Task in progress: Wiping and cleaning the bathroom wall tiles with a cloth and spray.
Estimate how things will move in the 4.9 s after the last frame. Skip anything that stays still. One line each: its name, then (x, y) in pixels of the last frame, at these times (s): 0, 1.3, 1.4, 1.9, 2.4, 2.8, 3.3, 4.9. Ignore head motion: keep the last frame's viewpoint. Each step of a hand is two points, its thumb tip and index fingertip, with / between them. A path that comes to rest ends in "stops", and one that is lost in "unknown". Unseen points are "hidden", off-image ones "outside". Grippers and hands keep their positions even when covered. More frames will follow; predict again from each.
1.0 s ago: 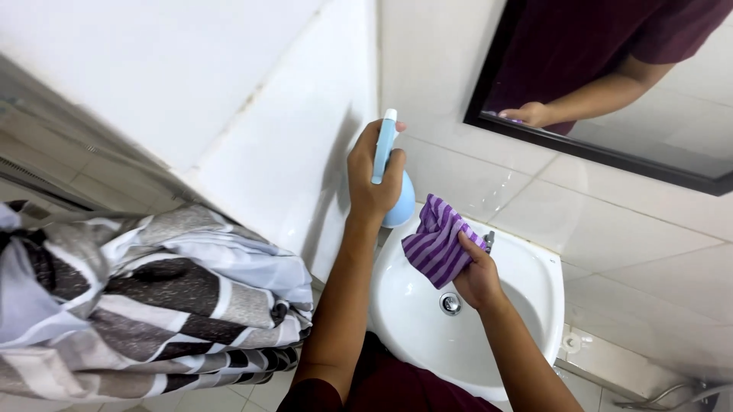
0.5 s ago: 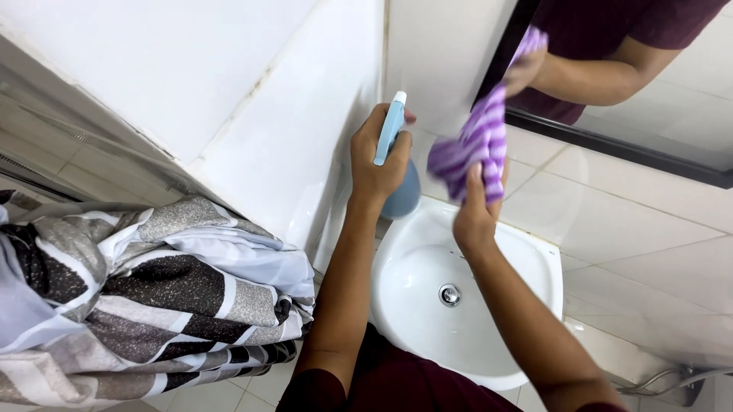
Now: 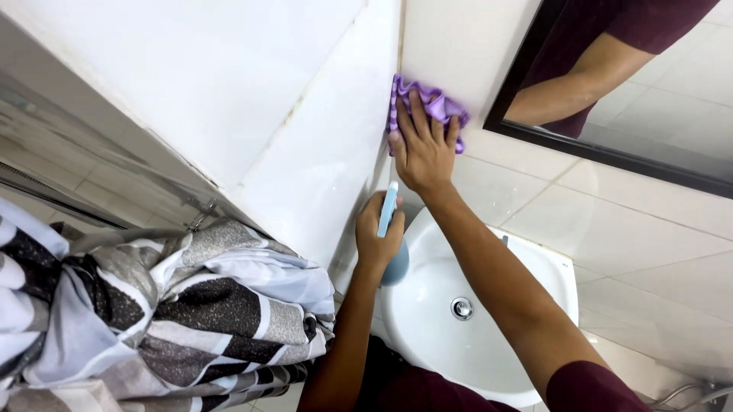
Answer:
light blue spray bottle: (392, 238) (374, 187) (376, 188) (384, 208) (421, 256) (407, 245) (411, 251) (408, 284)
purple striped cloth: (427, 111) (337, 139) (338, 142) (338, 150) (303, 63) (327, 113) (327, 93) hidden
left hand: (398, 212)/(399, 202) (379, 158)/(357, 132) (381, 163)/(350, 128) (372, 161)/(340, 141) (348, 83)/(315, 55) (362, 124)/(333, 101) (351, 103)/(337, 81) unknown
right hand: (389, 127)/(402, 89) (362, 215)/(387, 151) (364, 214)/(383, 149) (376, 228)/(371, 154) (410, 266)/(388, 208) (401, 251)/(382, 192) (396, 243)/(384, 199) (397, 275)/(380, 236)

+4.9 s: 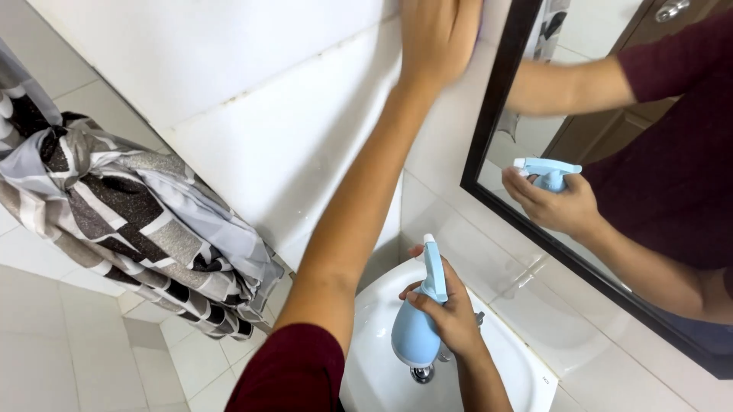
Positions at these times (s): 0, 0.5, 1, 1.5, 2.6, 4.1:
light blue spray bottle: (420, 311) (412, 334) (368, 330) (340, 325) (334, 270) (336, 311)
purple striped cloth: hidden (417, 65) (394, 158) (367, 168) (314, 235) (373, 186)
right hand: (414, 296)/(418, 248) (412, 324)/(412, 273) (372, 324)/(377, 272) (341, 324)/(362, 277) (336, 248)/(347, 240) (341, 292)/(350, 267)

